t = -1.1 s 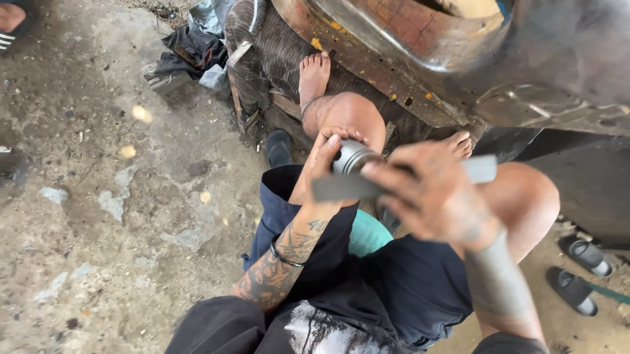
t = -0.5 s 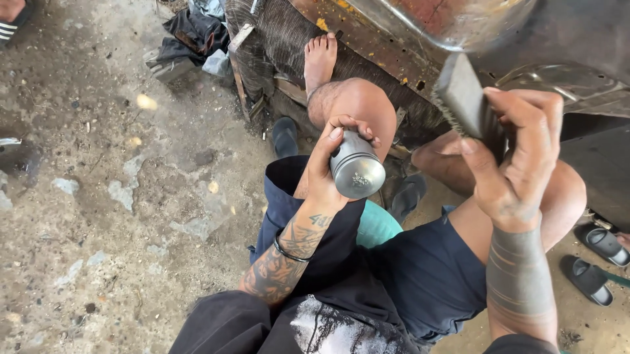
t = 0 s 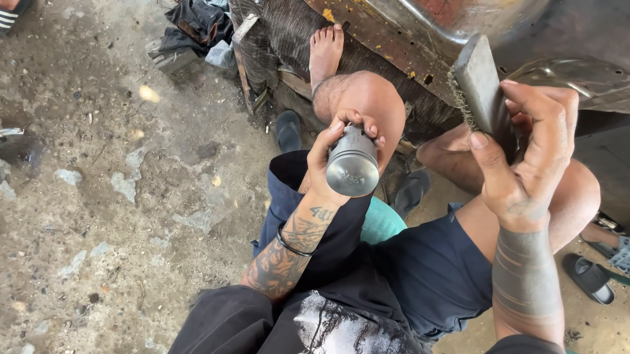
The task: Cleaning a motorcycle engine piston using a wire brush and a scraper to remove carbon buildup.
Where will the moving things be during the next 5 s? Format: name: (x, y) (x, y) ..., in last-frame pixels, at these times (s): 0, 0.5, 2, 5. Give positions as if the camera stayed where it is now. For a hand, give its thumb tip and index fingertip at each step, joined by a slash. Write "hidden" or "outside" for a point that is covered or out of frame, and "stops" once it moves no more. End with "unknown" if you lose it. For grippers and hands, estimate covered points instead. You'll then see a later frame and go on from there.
silver metal piston: (352, 162) (351, 166) (408, 184) outside
wire brush with grey handle: (485, 96) (478, 98) (445, 144) outside
left hand: (342, 128)/(355, 124) (343, 126)/(357, 126) (398, 173)/(388, 163) (315, 123)/(328, 96)
right hand: (474, 135)/(507, 87) (470, 135)/(499, 88) (452, 218)/(416, 135) outside

